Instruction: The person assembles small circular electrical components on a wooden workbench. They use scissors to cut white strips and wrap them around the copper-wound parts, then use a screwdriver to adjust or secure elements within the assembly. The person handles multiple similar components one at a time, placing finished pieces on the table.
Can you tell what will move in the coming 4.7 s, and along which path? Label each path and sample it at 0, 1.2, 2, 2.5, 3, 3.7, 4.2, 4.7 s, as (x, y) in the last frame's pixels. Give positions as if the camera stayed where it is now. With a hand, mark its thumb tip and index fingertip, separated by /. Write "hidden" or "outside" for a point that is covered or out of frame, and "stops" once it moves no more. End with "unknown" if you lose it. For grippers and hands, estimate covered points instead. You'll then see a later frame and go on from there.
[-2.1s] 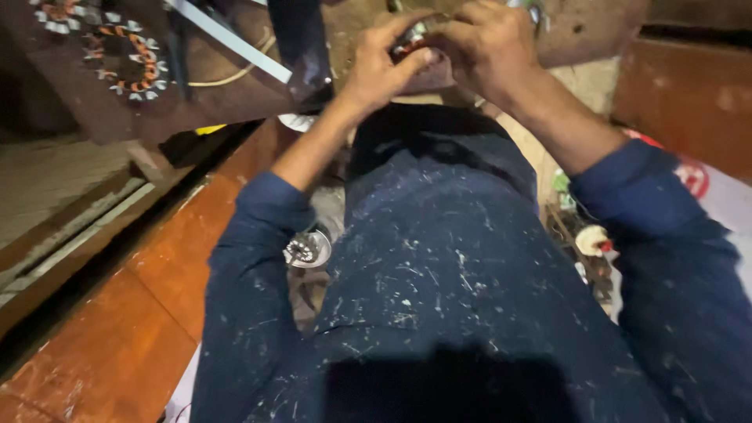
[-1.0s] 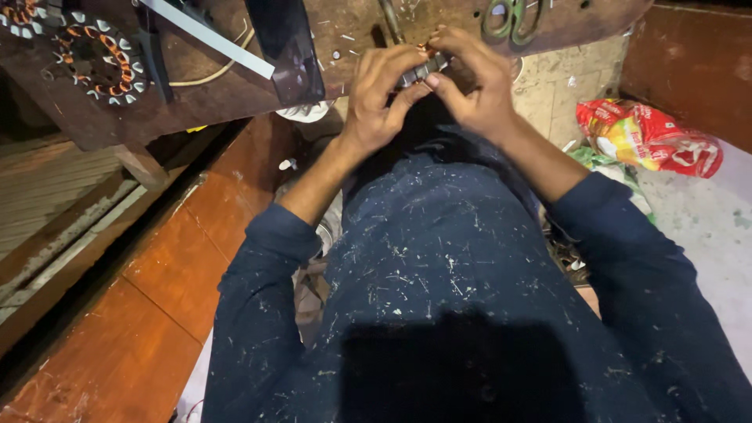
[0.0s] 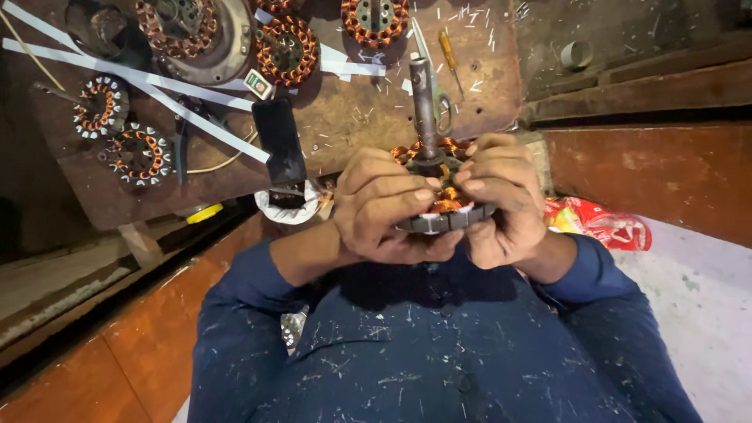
copper-wound stator with steel shaft: (438, 192) (370, 107) (387, 84) (379, 78) (354, 67) (400, 88) (354, 84) (364, 67)
left hand: (458, 227)/(421, 193) (316, 97)/(358, 59) (341, 112)/(363, 27) (358, 114)/(342, 16) (349, 116)/(326, 13) (342, 132)/(340, 45) (319, 127)/(326, 29) (333, 115)/outside
right hand: (466, 225)/(471, 185) (374, 156)/(396, 90) (399, 149)/(417, 61) (411, 123)/(413, 35) (389, 110)/(389, 27) (413, 119)/(428, 17) (378, 127)/(391, 5) (400, 113)/(395, 13)

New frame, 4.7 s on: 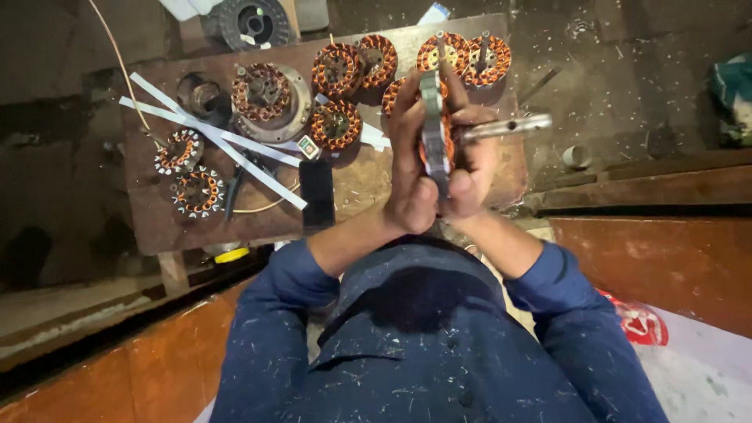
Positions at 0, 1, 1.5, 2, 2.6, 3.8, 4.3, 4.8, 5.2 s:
copper-wound stator with steel shaft: (436, 129) (444, 136) (436, 158) (425, 170) (409, 177) (412, 186) stops
left hand: (410, 159)/(413, 81) (460, 205)/(453, 146) (441, 200)/(416, 148) (429, 212)/(405, 173) (424, 193)/(398, 165) (419, 204)/(394, 189) (416, 197)/(407, 188) (415, 200)/(408, 196) (412, 200)/(407, 197)
right hand: (459, 165)/(459, 97) (491, 139)/(442, 119) (459, 141)/(440, 139) (460, 154)/(451, 149) (416, 170)/(411, 162) (411, 258)/(408, 255) (424, 237)/(430, 221) (425, 177)/(427, 172) (422, 196)/(421, 189)

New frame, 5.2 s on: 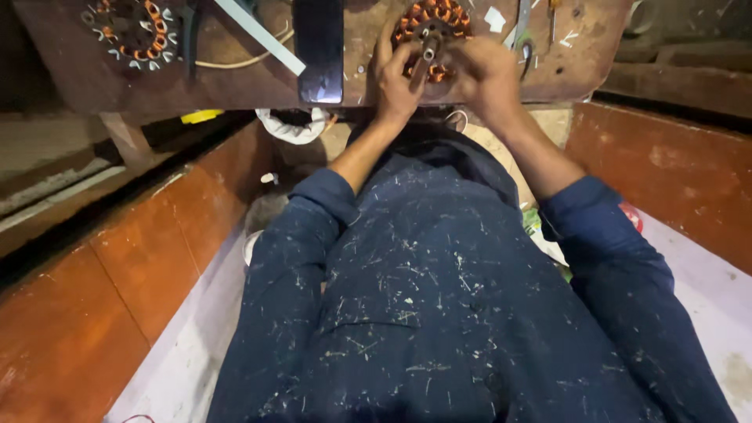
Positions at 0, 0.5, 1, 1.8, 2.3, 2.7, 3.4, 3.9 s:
copper-wound stator with steel shaft: (431, 39) (429, 41) (429, 41) (429, 41) (429, 41) (429, 41) (445, 45) (467, 25)
green-handled scissors: (521, 28) (521, 28) (521, 28) (522, 55) (459, 155) (524, 61) (543, 35) (543, 35)
left hand: (428, 51)/(421, 46) (421, 145)/(430, 133) (423, 72)/(432, 87) (395, 139)/(406, 144) (391, 150)/(402, 157) (314, 53)/(321, 41) (379, 4)/(450, 15) outside
right hand: (449, 51)/(448, 39) (442, 85)/(438, 88) (411, 154)/(415, 153) (530, 76)/(535, 34) (496, 173)/(467, 152) (543, 105)/(535, 64) (472, 30)/(476, 36) (463, 70)/(466, 52)

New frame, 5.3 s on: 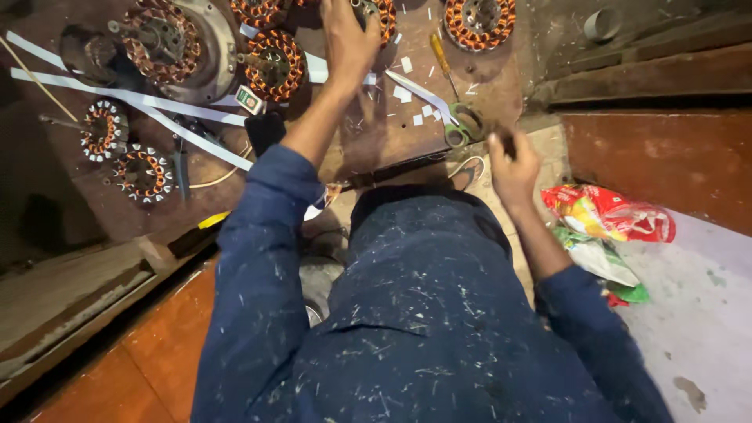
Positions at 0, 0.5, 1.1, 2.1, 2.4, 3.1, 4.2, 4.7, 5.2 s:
copper-wound stator with brass-colored rim: (375, 19) (377, 44) (380, 133) (365, 120) (359, 126) stops
green-handled scissors: (442, 108) (442, 108) (442, 108) (442, 108) (442, 108) (442, 108) (442, 165) (434, 162) (444, 117)
small white insulation paper piece: hidden hidden hidden hidden (426, 146) (425, 145) (415, 132) (421, 137) (422, 152)
left hand: (373, 12)/outside (364, 31)/(360, 23) (353, 103)/(362, 104) (360, 128)/(343, 106) (406, 151)/(400, 140) (419, 148)/(424, 142) (412, 135)/(412, 130) (415, 140)/(415, 134) (417, 153)/(417, 149)
right hand: (496, 135)/(502, 123) (474, 148)/(475, 141) (460, 112)/(461, 103) (435, 162)/(427, 139) (434, 148)/(431, 141) (433, 144)/(433, 134) (431, 204)/(440, 152) (423, 212)/(435, 151) (438, 154)/(437, 141)

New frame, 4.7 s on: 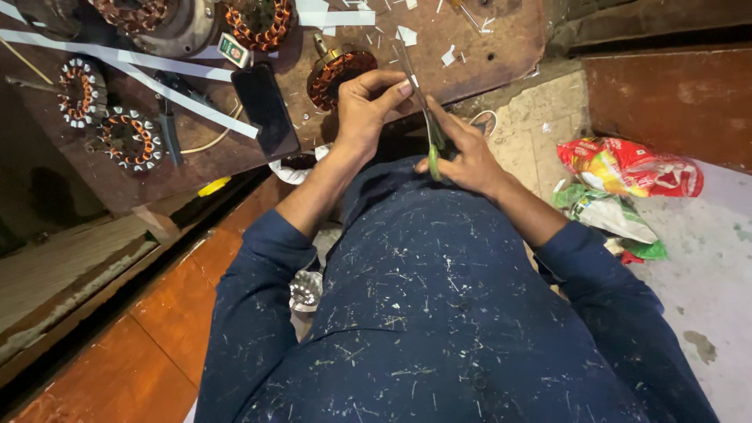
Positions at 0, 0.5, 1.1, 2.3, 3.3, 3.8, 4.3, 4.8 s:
copper-wound stator with brass-colored rim: (340, 76) (340, 76) (340, 76) (355, 78) (366, 84) (370, 81) (365, 76) (360, 79)
green-handled scissors: (427, 118) (440, 50) stops
yellow-handled screwdriver: (461, 7) (461, 7) (461, 7) (440, 6) (396, 47) hidden hidden hidden
small white insulation paper piece: (414, 82) (416, 100) (410, 104) hidden hidden hidden hidden (377, 78)
left hand: (406, 87)/(406, 79) (410, 102)/(410, 97) (401, 108)/(405, 100) (361, 82)/(350, 55) (378, 95)/(368, 65) (379, 93)/(371, 64) (374, 89)/(365, 63) (368, 88)/(364, 67)
right hand: (419, 172)/(430, 99) (434, 102)/(433, 85) (419, 105)/(414, 97) (443, 10)/outside (408, 64)/(425, 39) unknown

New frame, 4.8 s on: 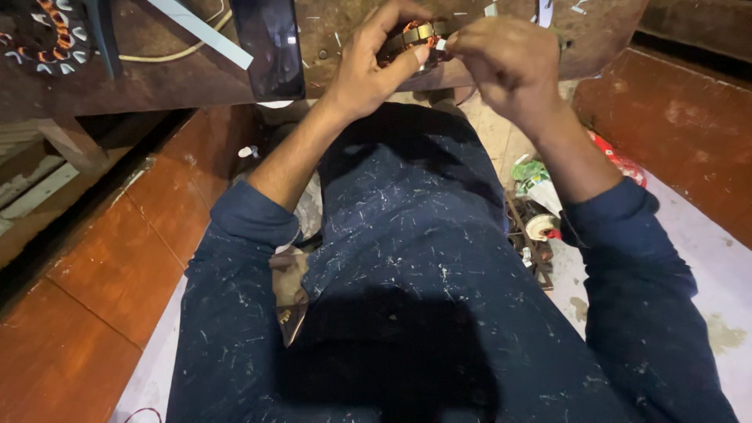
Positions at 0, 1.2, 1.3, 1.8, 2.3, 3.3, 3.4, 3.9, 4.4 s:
copper-wound stator with brass-colored rim: (419, 41) (422, 46) (424, 37) (429, 75) (422, 45) (424, 39) (426, 39) (422, 44) (420, 47)
yellow-handled screwdriver: hidden hidden hidden hidden hidden (496, 58) (507, 38) (496, 28) hidden
left hand: (423, 53)/(423, 19) (428, 58)/(433, 25) (432, 66)/(437, 30) (438, 101)/(424, 66) (432, 64)/(419, 15) (427, 50)/(426, 16) (429, 54)/(422, 18) (425, 58)/(425, 22) (431, 59)/(421, 12)
right hand: (461, 50)/(457, 48) (461, 51)/(450, 34) (455, 55)/(460, 28) (447, 96)/(458, 67) outside (453, 45)/(473, 37) (459, 39)/(480, 32) (469, 31)/(499, 15) outside

